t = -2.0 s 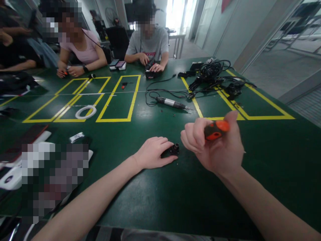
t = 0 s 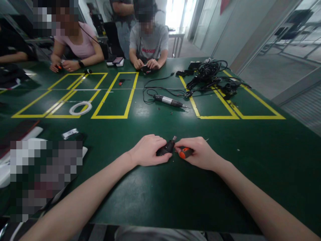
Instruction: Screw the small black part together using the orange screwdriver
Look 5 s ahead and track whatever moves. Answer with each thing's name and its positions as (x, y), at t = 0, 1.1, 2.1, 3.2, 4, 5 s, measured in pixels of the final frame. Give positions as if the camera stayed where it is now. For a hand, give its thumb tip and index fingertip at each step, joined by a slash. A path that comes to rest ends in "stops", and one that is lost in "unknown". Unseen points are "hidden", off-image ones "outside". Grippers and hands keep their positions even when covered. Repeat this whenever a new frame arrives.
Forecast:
orange and black screwdriver: (187, 152) (182, 155) (202, 132) (209, 133) (203, 128) (203, 129)
small black plastic part: (167, 148) (157, 136) (166, 143) (167, 144) stops
left hand: (170, 155)/(160, 154) (156, 142)/(162, 135) (169, 149)/(172, 140) (171, 150)/(173, 142) (170, 150)/(173, 143) (174, 153)/(168, 146)
right hand: (178, 151)/(175, 152) (177, 157)/(172, 159) (186, 137)/(188, 131) (187, 140)/(181, 139) (180, 140)/(183, 144) (177, 140)/(189, 149)

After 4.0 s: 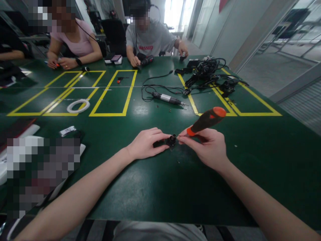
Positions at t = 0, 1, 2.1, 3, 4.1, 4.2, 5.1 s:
orange and black screwdriver: (201, 124) (201, 125) (195, 121) (189, 134) (193, 126) (192, 123) (201, 123)
left hand: (168, 147)/(171, 140) (172, 149)/(166, 143) (170, 148)/(165, 145) (168, 145)/(169, 139) stops
right hand: (178, 136)/(180, 140) (175, 136)/(187, 145) (179, 136)/(173, 141) (175, 141)/(177, 140) (180, 135)/(179, 139) (181, 133)/(178, 139) (182, 132)/(183, 136)

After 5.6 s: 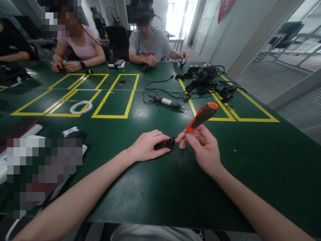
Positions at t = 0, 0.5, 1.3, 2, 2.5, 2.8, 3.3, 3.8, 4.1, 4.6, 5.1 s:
orange and black screwdriver: (198, 120) (192, 122) (190, 126) (179, 122) (172, 120) (173, 127) (179, 122) (177, 123) (175, 121) stops
small black plastic part: (166, 144) (168, 145) (173, 145) (181, 146) (176, 146) stops
left hand: (170, 150)/(169, 143) (169, 151)/(175, 144) (192, 128)/(215, 112) (184, 122)/(185, 122) (194, 118)/(185, 131) (188, 115)/(193, 127) (187, 103)/(192, 115) (195, 109)/(188, 118) (187, 104)/(191, 103) (185, 102)/(190, 108) (183, 99)/(188, 110)
right hand: (185, 133)/(185, 134) (181, 134)/(177, 138) (181, 139)/(177, 139) (171, 150)/(170, 144) (169, 151)/(168, 144) (171, 149)/(167, 145) stops

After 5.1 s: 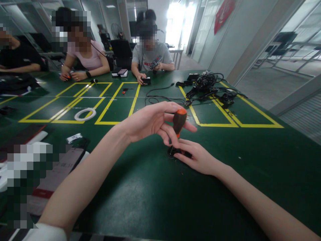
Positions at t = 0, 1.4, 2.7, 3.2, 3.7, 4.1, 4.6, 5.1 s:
left hand: (185, 107)/(190, 117) (190, 113)/(192, 122) (190, 112)/(194, 119) (190, 115)/(193, 122) (189, 110)/(192, 121) (188, 113)/(198, 112) (192, 113)/(185, 118) (190, 118)/(187, 119)

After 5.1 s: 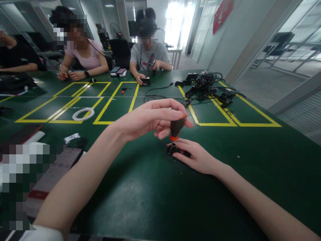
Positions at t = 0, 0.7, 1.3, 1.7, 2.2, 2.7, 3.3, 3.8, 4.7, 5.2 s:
orange and black screwdriver: (176, 129) (176, 129) (176, 127) (176, 128) (176, 129) (169, 126) (174, 127) (176, 126) (177, 129) (176, 131)
left hand: (188, 117)/(185, 118) (188, 113)/(188, 122) (191, 108)/(188, 122) (192, 118)/(191, 117) (191, 116)/(187, 120) (187, 116)/(177, 118) (178, 127)/(193, 117) (188, 132)/(200, 119) (184, 128)/(207, 113) (185, 129)/(207, 115)
right hand: (172, 154)/(168, 152) (172, 154)/(169, 153) (172, 154)/(169, 153) (172, 154)/(169, 153) (172, 154)/(169, 152) (173, 157)/(170, 152) (178, 160)/(171, 154) (176, 160)/(170, 152) (172, 158)/(171, 153) (170, 158)/(171, 154)

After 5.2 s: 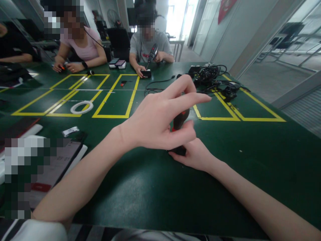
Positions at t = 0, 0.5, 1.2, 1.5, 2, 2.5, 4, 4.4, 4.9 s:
left hand: (190, 121)/(213, 107) (186, 118)/(210, 117) (184, 121)/(211, 113) (183, 114)/(212, 111) (182, 117)/(210, 114) (185, 118)/(211, 111) (182, 128)/(214, 105) (183, 127)/(215, 94) (182, 122)/(205, 109)
right hand: (171, 152)/(172, 148) (179, 167)/(168, 144) (170, 155)/(172, 147) (170, 155)/(171, 147) (173, 148)/(172, 147) stops

